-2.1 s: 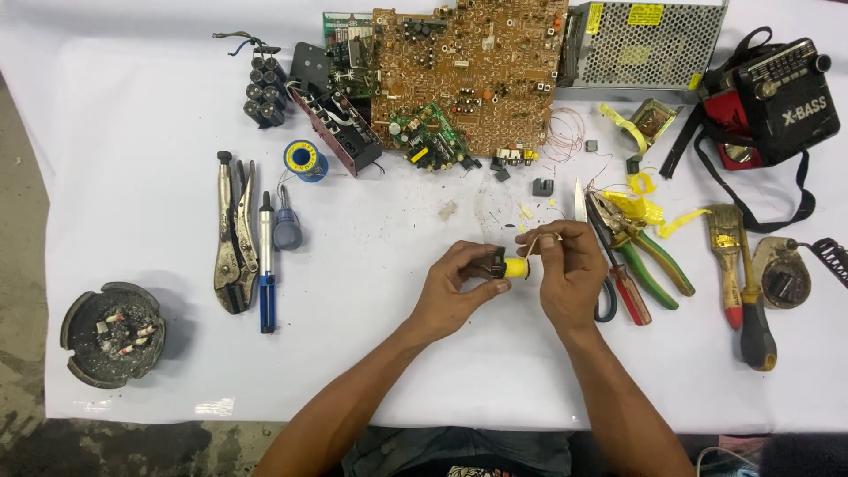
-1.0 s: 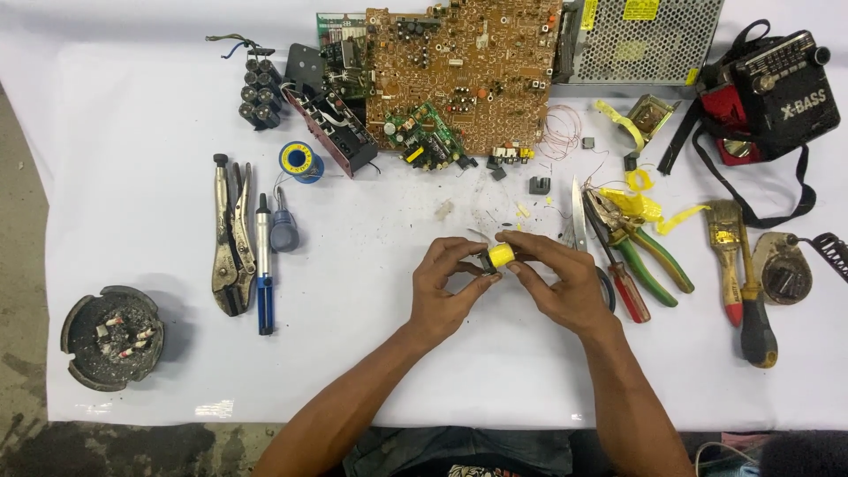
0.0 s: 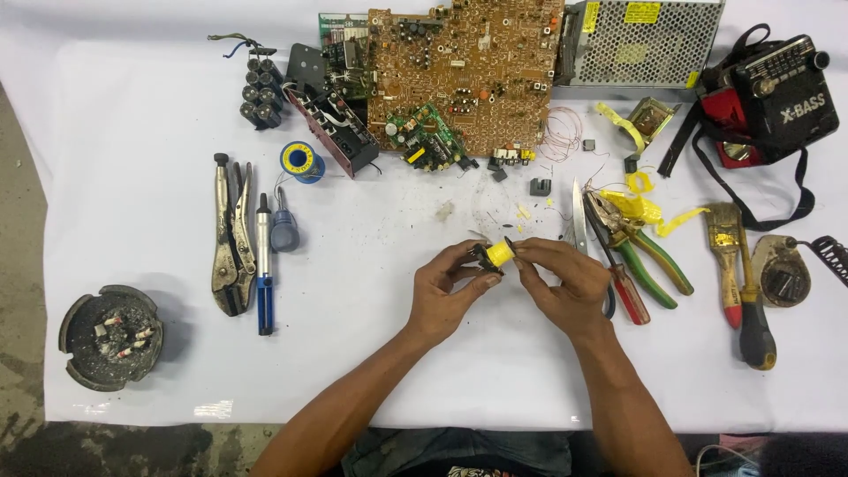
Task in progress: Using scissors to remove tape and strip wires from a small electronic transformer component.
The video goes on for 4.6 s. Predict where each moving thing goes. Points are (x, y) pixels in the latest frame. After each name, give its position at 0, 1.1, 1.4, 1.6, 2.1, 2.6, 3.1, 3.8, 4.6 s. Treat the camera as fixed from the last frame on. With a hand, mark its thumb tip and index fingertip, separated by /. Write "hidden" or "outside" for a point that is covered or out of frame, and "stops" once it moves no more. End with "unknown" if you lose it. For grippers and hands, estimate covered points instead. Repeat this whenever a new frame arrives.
small transformer bobbin with yellow tape: (497, 254) (477, 249) (474, 242) (475, 242) (478, 242) (471, 235) (475, 238) (475, 240) (488, 247)
black-handled scissors: (584, 249) (584, 249) (580, 255) (579, 260) (587, 262) (582, 263) (583, 267) (540, 341) (533, 334)
left hand: (497, 280)/(486, 244) (482, 270)/(469, 238) (476, 264)/(464, 237) (476, 263)/(469, 229) (477, 263)/(469, 228) (466, 255)/(465, 227) (474, 258)/(469, 229) (480, 265)/(467, 232) (490, 275)/(479, 243)
right hand: (517, 257)/(514, 254) (563, 267)/(580, 250) (568, 281)/(590, 262) (555, 284)/(587, 271) (587, 293)/(611, 271) (590, 304)/(613, 274) (579, 311)/(603, 311) (582, 385)/(542, 378) (570, 373)/(532, 368)

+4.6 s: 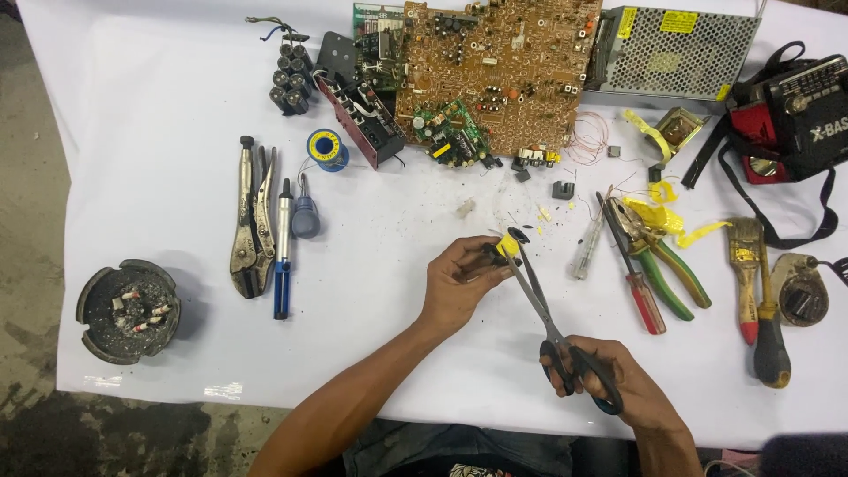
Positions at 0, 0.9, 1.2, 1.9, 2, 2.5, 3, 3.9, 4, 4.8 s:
small transformer bobbin with yellow tape: (507, 246) (510, 252) (503, 248) (500, 254) (502, 266) (515, 246) (504, 253) (503, 248) (492, 240) (478, 232)
black-handled scissors: (554, 334) (576, 334) (565, 333) (638, 255) (605, 253) (569, 225) (556, 222) (559, 227) (562, 242) (523, 320)
left hand: (508, 275)/(498, 242) (511, 276)/(502, 242) (507, 271)/(494, 241) (487, 256)/(500, 240) (491, 259)/(507, 247) (512, 282)/(513, 245) (492, 255)/(503, 242) (494, 265)/(492, 228) (490, 258)/(482, 225) (481, 253)/(476, 225)
right hand: (585, 376)/(543, 369) (647, 361)/(591, 365) (622, 364)/(602, 389) (577, 317)/(608, 302) (545, 302)/(573, 268) (524, 254)/(534, 243) (509, 263)/(517, 245) (547, 268)/(531, 255) (559, 293)/(537, 274) (515, 367)/(536, 335)

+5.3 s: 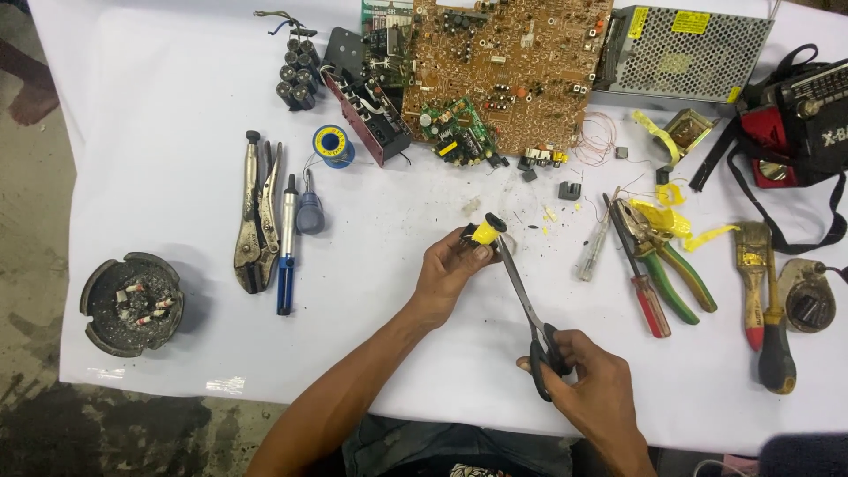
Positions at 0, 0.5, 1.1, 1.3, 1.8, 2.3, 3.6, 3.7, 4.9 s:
small transformer bobbin with yellow tape: (485, 233) (494, 236) (502, 242) (492, 237) (506, 243) (507, 243) (500, 230) stops
black-handled scissors: (534, 322) (547, 322) (552, 316) (558, 318) (552, 209) (545, 201) (551, 326) (551, 325) (557, 337)
right hand: (522, 366)/(545, 342) (539, 369)/(563, 345) (553, 352)/(578, 323) (564, 359)/(589, 328) (512, 250)/(532, 231) (507, 244)/(530, 220) (591, 352)/(546, 373) (593, 353)/(544, 374) (577, 379)/(548, 378)

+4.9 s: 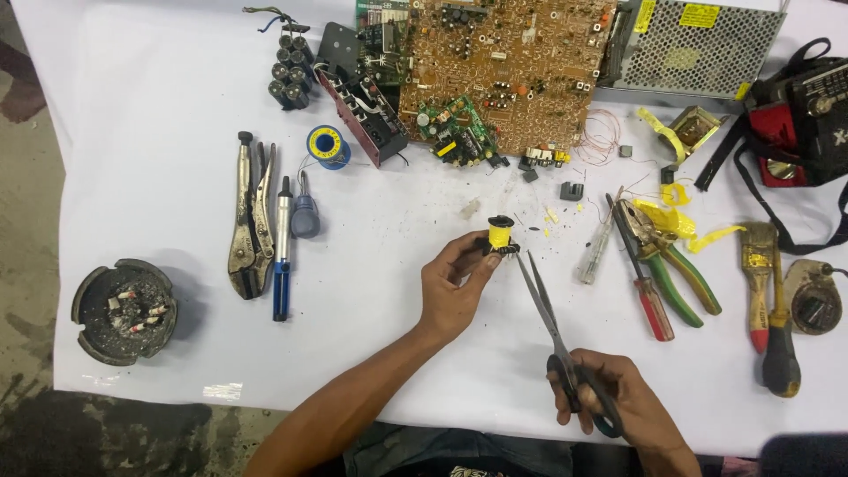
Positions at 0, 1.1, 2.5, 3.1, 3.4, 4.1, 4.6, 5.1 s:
small transformer bobbin with yellow tape: (500, 237) (508, 243) (514, 248) (517, 252) (521, 255) (518, 253) (522, 257) (524, 259)
black-handled scissors: (558, 342) (556, 339) (587, 346) (567, 346) (572, 349) (561, 348) (567, 345) (573, 347)
left hand: (496, 261)/(487, 233) (505, 264)/(499, 240) (507, 269)/(502, 241) (512, 275)/(505, 243) (515, 278)/(508, 245) (514, 278)/(507, 247) (517, 280)/(511, 252) (517, 281)/(514, 257)
right hand: (578, 387)/(548, 383) (574, 377)/(558, 381) (593, 390)/(587, 387) (601, 386)/(564, 395) (611, 384)/(571, 402) (557, 385)/(566, 380) (565, 383)/(579, 379) (570, 383)/(581, 379)

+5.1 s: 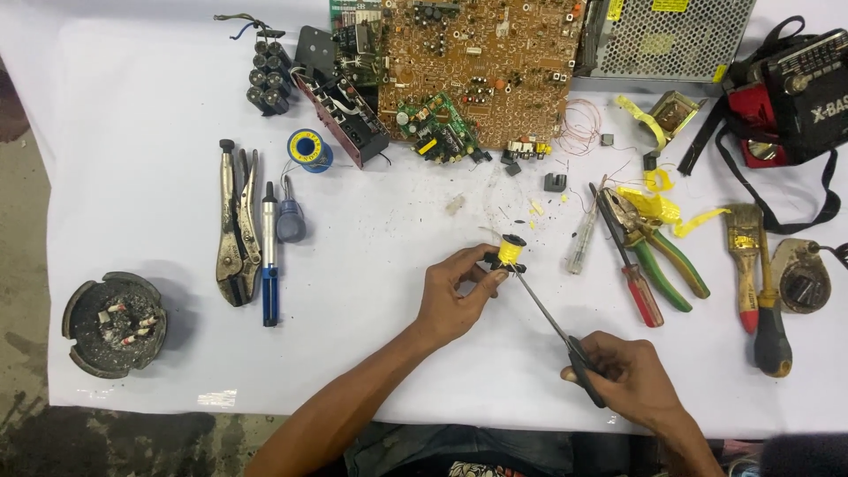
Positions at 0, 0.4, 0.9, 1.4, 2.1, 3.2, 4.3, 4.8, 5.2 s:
small transformer bobbin with yellow tape: (509, 253) (510, 253) (507, 251) (510, 252) (508, 251) (513, 256) (523, 263) (522, 267) (524, 270)
black-handled scissors: (563, 338) (566, 340) (579, 349) (562, 345) (554, 342) (571, 345) (615, 311) (646, 242) (644, 244)
left hand: (503, 275)/(500, 251) (503, 274)/(502, 249) (500, 272)/(498, 244) (504, 273)/(501, 245) (503, 273)/(497, 244) (509, 279)/(503, 249) (514, 283)/(512, 254) stops
right hand: (561, 374)/(573, 369) (575, 377)/(580, 378) (583, 386)/(587, 389) (574, 384)/(574, 388) (552, 379)/(560, 370) (567, 380)/(585, 379) (609, 352)/(614, 335) (645, 279)/(689, 287) (674, 283)/(662, 252)

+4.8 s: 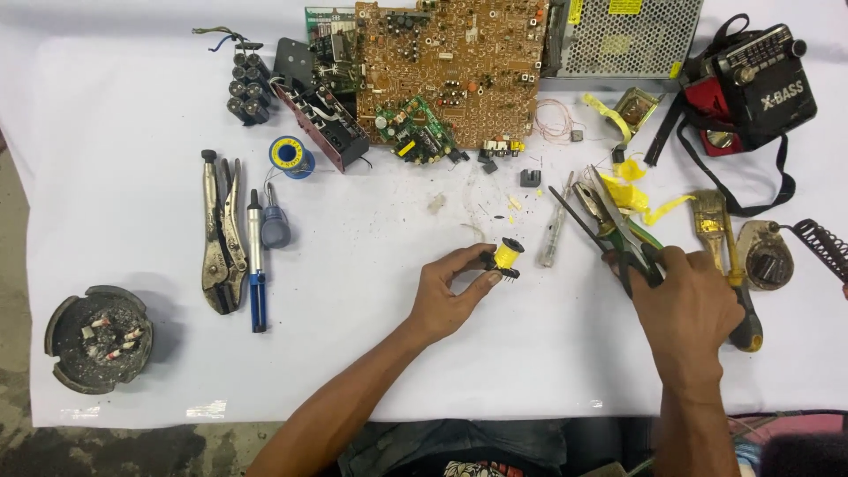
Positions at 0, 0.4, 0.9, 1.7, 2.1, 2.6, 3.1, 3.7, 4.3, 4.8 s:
small transformer bobbin with yellow tape: (505, 257) (506, 259) (508, 260) (509, 262) (507, 260) (502, 264) (508, 275) (519, 275) (516, 273) (497, 254)
left hand: (497, 276)/(494, 246) (498, 279)/(496, 248) (499, 281)/(498, 249) (501, 277)/(502, 250) (503, 278)/(502, 253) (504, 279)/(506, 255) (509, 286)/(512, 259) (508, 289)/(514, 258) (504, 285)/(509, 250) (480, 260)/(494, 237)
right hand: (621, 263)/(663, 269) (648, 264)/(635, 236) (641, 245)/(642, 233) (528, 269)/(515, 269) (524, 270)/(513, 271) (508, 276)/(511, 268) (522, 270)/(522, 266) (522, 263)/(526, 264) (527, 261)/(523, 272) (535, 262)/(525, 212)

